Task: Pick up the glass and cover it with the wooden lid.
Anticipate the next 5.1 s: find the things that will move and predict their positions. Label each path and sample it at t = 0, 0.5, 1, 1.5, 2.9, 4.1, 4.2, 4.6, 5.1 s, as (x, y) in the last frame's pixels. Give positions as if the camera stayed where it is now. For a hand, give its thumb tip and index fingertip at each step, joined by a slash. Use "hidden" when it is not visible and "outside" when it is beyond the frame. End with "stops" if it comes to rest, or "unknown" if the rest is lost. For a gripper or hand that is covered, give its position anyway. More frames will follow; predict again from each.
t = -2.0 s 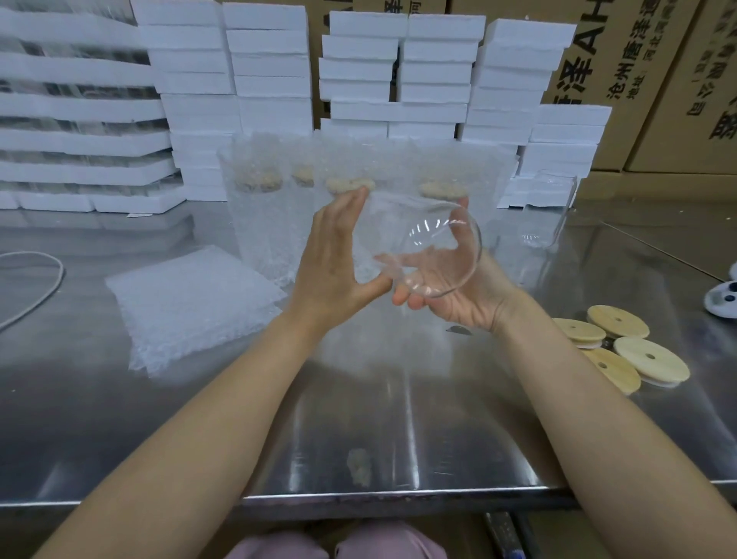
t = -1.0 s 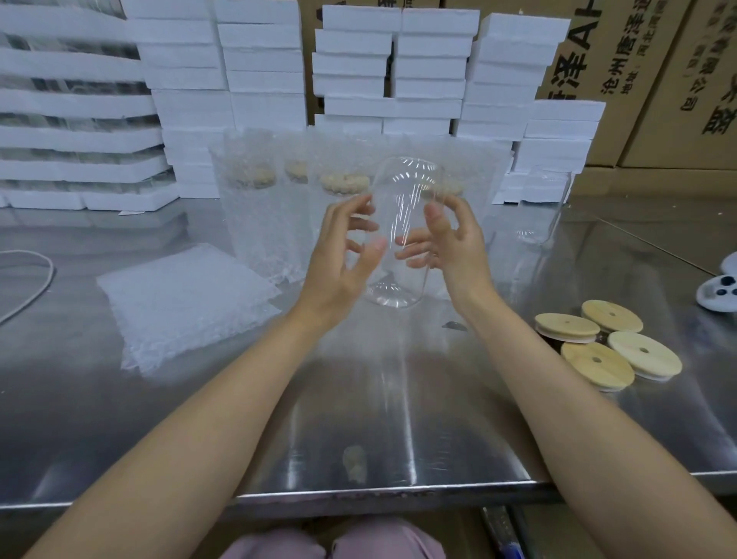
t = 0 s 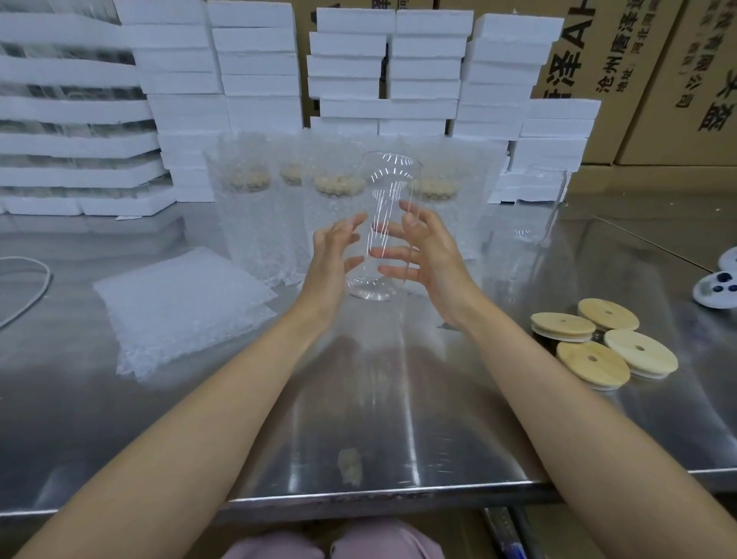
clear drinking glass: (382, 227) (382, 238) (372, 243) (372, 252) (360, 252) (392, 268) stops
round wooden lid: (562, 326) (562, 326) (562, 326) (476, 320) (412, 228) (385, 209) (384, 209) (374, 208) (382, 211)
left hand: (349, 224)/(367, 211) (382, 234)/(355, 205) (389, 251)/(351, 216) (390, 259)/(351, 219) (385, 260)/(333, 221) (413, 288)/(375, 230) (410, 289)/(376, 232) (405, 282)/(370, 226) (270, 260)/(255, 273)
right hand: (401, 212)/(396, 203) (368, 236)/(406, 206) (476, 259)/(482, 257) (454, 289)/(453, 288) (419, 225)/(407, 206) (393, 226)/(391, 199) (378, 243)/(388, 204) (367, 245)/(382, 201) (375, 246)/(398, 197)

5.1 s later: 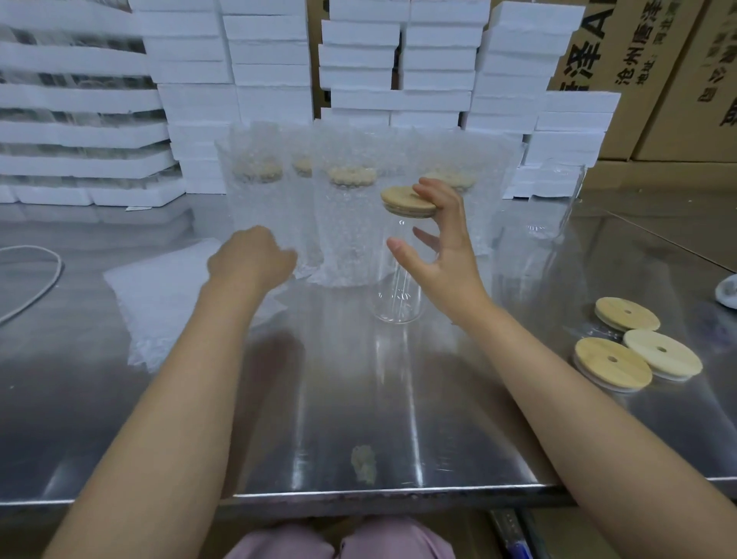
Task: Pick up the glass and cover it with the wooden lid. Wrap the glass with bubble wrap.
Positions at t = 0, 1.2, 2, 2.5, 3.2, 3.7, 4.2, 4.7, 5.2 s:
clear drinking glass: (404, 260) (400, 263) (403, 262) (411, 264) (428, 260) (443, 245) (422, 240) (435, 229) (410, 260)
round wooden lid: (410, 201) (404, 201) (409, 202) (416, 203) (438, 196) (473, 188) (483, 193) (501, 194) (452, 216)
bubble wrap pouch: (179, 293) (316, 287) (309, 320) (319, 310) (327, 335) (326, 342) (330, 331) (328, 330) (338, 317)
left hand: (282, 252)/(266, 265) (314, 232)/(326, 221) (369, 302)/(333, 295) (337, 251)/(324, 260) (385, 272)/(349, 289) (377, 308)/(367, 323) (369, 299)/(367, 296) (361, 302)/(358, 289) (348, 272)/(351, 272)
right hand: (390, 239)/(415, 189) (390, 242)/(407, 193) (389, 239)/(412, 193) (394, 239)/(421, 195) (411, 228)/(443, 188) (448, 204)/(481, 176) (455, 202)/(485, 195) (466, 196)/(504, 194) (423, 226)/(457, 213)

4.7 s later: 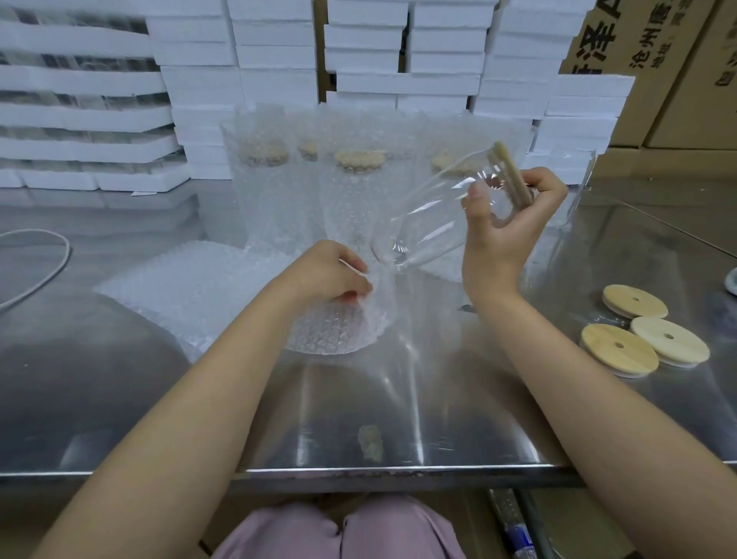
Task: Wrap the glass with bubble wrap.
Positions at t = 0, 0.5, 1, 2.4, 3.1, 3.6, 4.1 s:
clear drinking glass: (443, 213) (417, 244) (418, 222) (375, 242) (368, 245) (370, 244) (359, 241)
round wooden lid: (511, 176) (460, 199) (483, 191) (386, 187) (369, 185) (374, 185) (346, 182)
bubble wrap pouch: (334, 313) (344, 301) (368, 263) (375, 239) (369, 229) (368, 230) (367, 220)
left hand: (367, 287)/(364, 274) (354, 257)/(357, 256) (415, 270)/(406, 180) (414, 232)/(347, 142) (337, 178)/(329, 174) (344, 191)/(347, 210) (379, 217)/(346, 179)
right hand: (476, 179)/(514, 177) (431, 209)/(466, 197) (444, 192)/(485, 187) (437, 177)/(438, 164) (408, 214)/(419, 205) (363, 260)/(388, 204) (381, 237)/(394, 207)

